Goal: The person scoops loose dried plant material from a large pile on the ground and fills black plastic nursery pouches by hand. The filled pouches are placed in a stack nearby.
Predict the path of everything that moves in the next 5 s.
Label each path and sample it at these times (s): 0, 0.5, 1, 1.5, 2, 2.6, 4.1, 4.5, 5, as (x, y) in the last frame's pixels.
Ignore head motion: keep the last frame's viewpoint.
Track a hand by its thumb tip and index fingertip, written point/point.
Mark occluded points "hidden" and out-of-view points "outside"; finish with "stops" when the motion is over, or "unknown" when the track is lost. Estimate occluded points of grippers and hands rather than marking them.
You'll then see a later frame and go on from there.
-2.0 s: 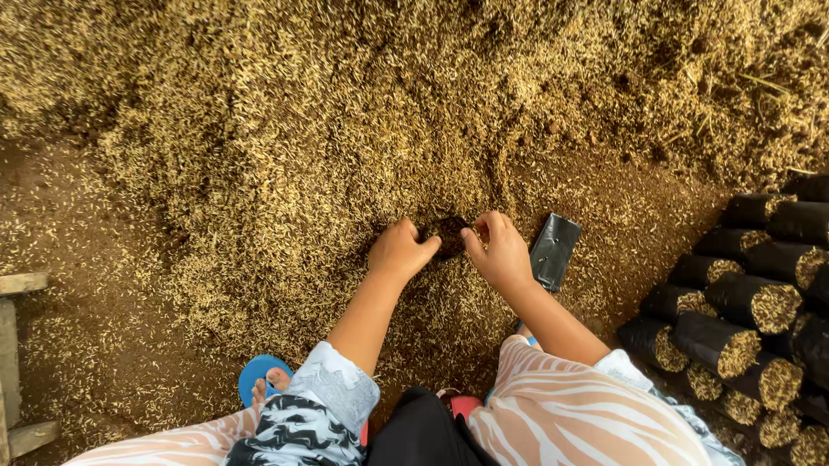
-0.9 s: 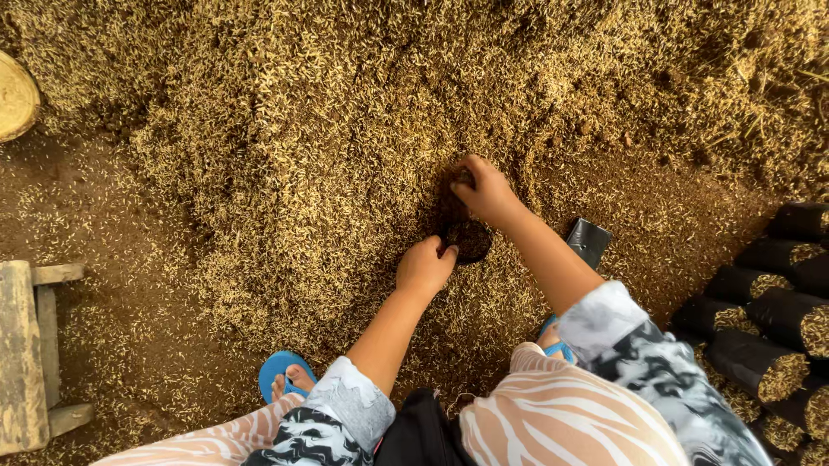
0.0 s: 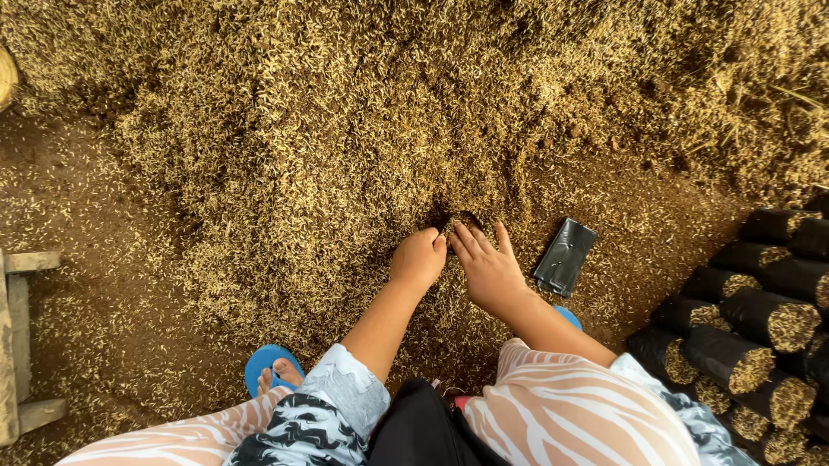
left hand: (440, 239)/(434, 251) (447, 241)/(438, 241) (445, 240)/(439, 246) (440, 236)/(439, 248) (442, 236)/(436, 245) (439, 237)/(437, 250) (438, 237)/(433, 243) (452, 227)/(445, 220) (446, 232)/(434, 220)
right hand: (478, 272)/(452, 234) (421, 193)/(399, 155) (440, 178)/(434, 152) (470, 248)/(458, 234) (474, 273)/(455, 234) (484, 240)/(472, 200) (461, 275)/(454, 238) (463, 223)/(465, 211) (462, 227)/(472, 209)

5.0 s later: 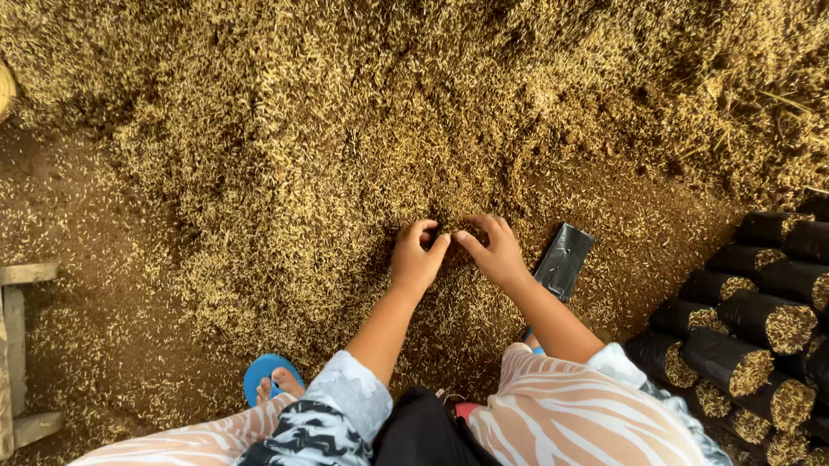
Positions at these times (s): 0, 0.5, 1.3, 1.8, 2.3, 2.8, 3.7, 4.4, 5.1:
left hand: (444, 240)/(432, 228) (448, 241)/(432, 231) (445, 242)/(433, 253) (443, 246)/(437, 251) (445, 249)/(436, 253) (450, 246)/(434, 255) (441, 236)/(441, 229) (446, 228)/(441, 224) (445, 247)/(437, 250)
right hand: (460, 235)/(470, 217) (461, 245)/(479, 230) (487, 235)/(490, 224) (475, 247)/(462, 232) (469, 266)/(453, 240) (440, 201)/(432, 187) (446, 295)/(454, 243) (456, 224)/(456, 213) (449, 287)/(455, 242)

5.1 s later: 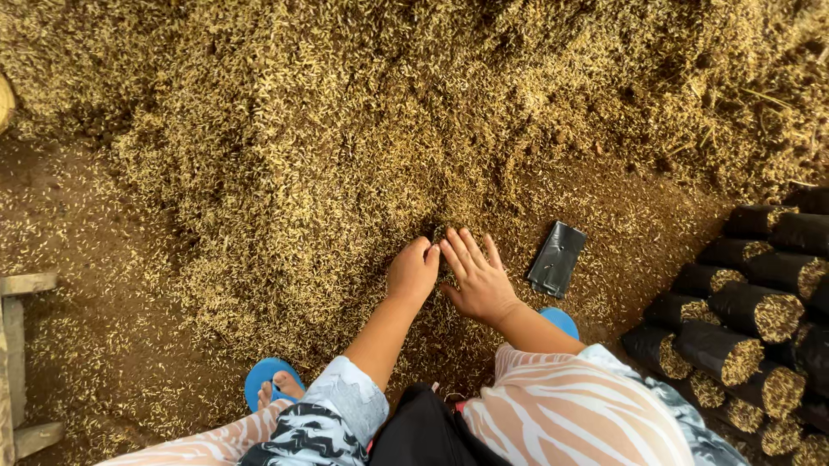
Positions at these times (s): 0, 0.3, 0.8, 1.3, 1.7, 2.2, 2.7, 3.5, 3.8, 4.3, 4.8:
black nursery pouch filled with husks: (447, 246) (449, 248) (532, 245) outside outside (784, 392) stops
empty black plastic nursery pouch: hidden hidden hidden hidden hidden hidden hidden hidden (562, 268) (554, 273) (611, 279)
bundle of flat black plastic pouches: (556, 259) (556, 259) (556, 259) (556, 259) (556, 259) (556, 259) (556, 259) (553, 253) (511, 264) (518, 261) (572, 280)
left hand: (436, 246)/(429, 250) (437, 248)/(433, 251) (518, 236)/(506, 246) (612, 291)/(612, 294) (613, 303)/(611, 304) (614, 307)/(612, 307) (577, 284)/(579, 287) (535, 266)/(514, 249) (506, 253)/(500, 260) (502, 259)/(500, 259) (551, 276)/(549, 249)
right hand: (442, 286)/(446, 240) (451, 276)/(449, 233) (524, 270)/(539, 218) (823, 425)/outside (790, 433)/outside (814, 440)/outside (755, 347)/(759, 324) (533, 268)/(559, 245) (566, 260)/(590, 236) (581, 266)/(586, 254) (628, 264)/(632, 259)

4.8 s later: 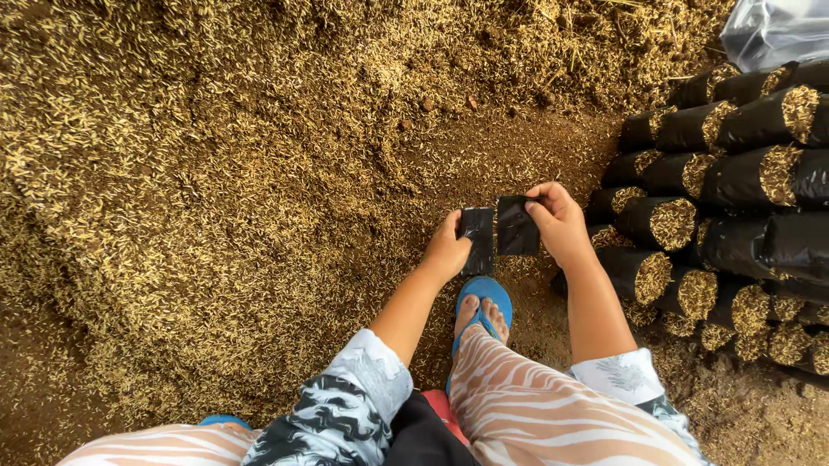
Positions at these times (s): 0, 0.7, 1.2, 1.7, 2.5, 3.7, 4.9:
empty black plastic nursery pouch: (517, 225) (471, 226) (512, 229) (471, 210) (431, 193) (373, 169) (396, 174)
bundle of flat black plastic pouches: (477, 239) (466, 252) (476, 233) (411, 212) stops
left hand: (467, 237)/(460, 209) (472, 224)/(468, 232) (463, 233)/(457, 226) (466, 218)/(457, 221) (418, 183)/(423, 187) (355, 176)/(350, 184) (351, 171)/(339, 156)
right hand: (529, 205)/(531, 199) (479, 218)/(476, 219) (522, 217)/(518, 217) (492, 215)/(491, 217) (446, 180)/(441, 186) (374, 188)/(391, 155) (412, 177)/(410, 150)

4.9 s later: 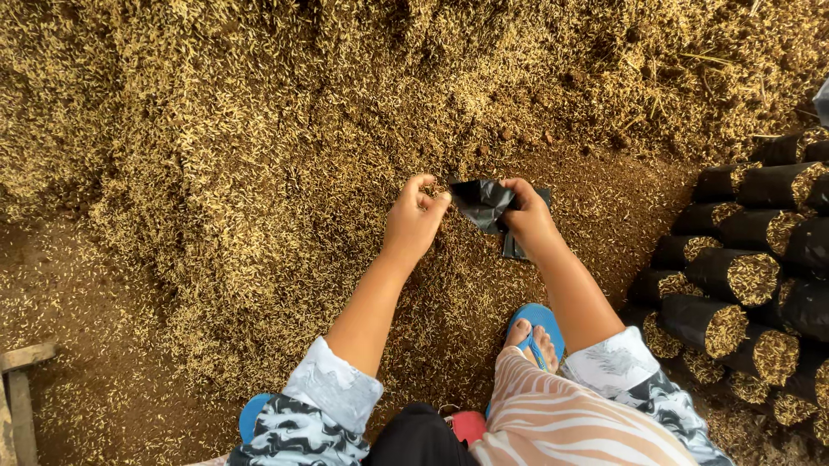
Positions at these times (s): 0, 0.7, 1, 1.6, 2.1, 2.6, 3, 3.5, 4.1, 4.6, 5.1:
empty black plastic nursery pouch: (482, 205) (469, 216) (472, 210) (478, 220) (477, 223) (471, 210) (462, 214) (437, 227) (451, 228) (368, 212) (298, 249)
left hand: (448, 196)/(437, 182) (433, 214)/(432, 212) (433, 215)/(434, 215) (447, 218)/(445, 214) (446, 214)/(449, 200) (449, 184)/(440, 199) (435, 187)/(429, 198) (417, 205)/(418, 208) (444, 212)/(436, 204) (336, 192)/(335, 192) (263, 234)/(261, 228)
right hand: (493, 210)/(495, 186) (499, 202)/(513, 206) (514, 190)/(524, 195) (501, 196)/(484, 205) (496, 199)/(478, 201) (451, 242)/(450, 225) (451, 246)/(444, 229) (440, 254)/(446, 240) (457, 207)/(433, 210) (381, 340)/(358, 324) (364, 258)/(348, 251)

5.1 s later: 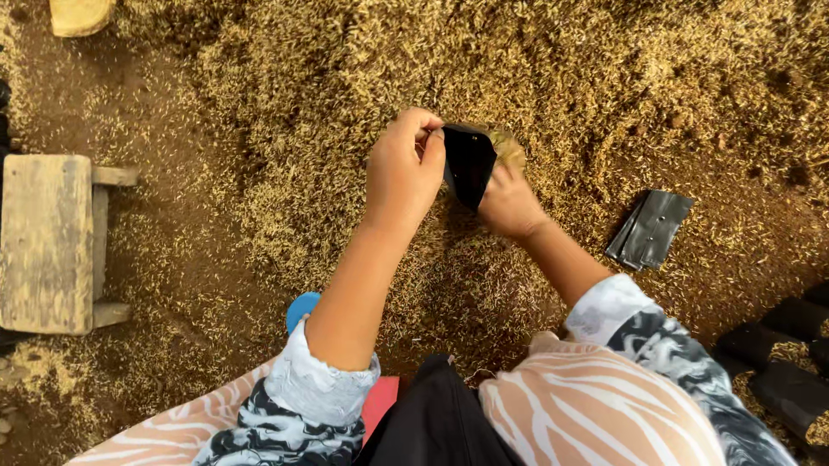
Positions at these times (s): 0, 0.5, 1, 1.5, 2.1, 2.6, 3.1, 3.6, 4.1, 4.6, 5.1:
empty black plastic nursery pouch: (468, 163) (378, 128) (375, 132) (392, 136) (396, 139) (402, 140) (406, 143) (413, 148) (433, 150) (441, 166) (465, 202)
left hand: (441, 134)/(440, 127) (326, 97)/(326, 90) (330, 102)/(332, 95) (348, 111)/(351, 104) (355, 110)/(359, 105) (361, 109)/(365, 105) (364, 116)/(368, 112) (376, 116)/(380, 113) (395, 119)/(400, 115) (413, 129)/(418, 127) (447, 177)/(451, 175)
right hand: (478, 203)/(466, 189) (362, 220)/(333, 196) (461, 151)/(449, 131) (406, 230)/(390, 217) (484, 165)/(477, 136) (406, 243)/(383, 217) (437, 214)/(422, 207) (479, 178)/(478, 153) (489, 190)/(461, 186) (493, 266)/(484, 250) (533, 168)/(528, 155)

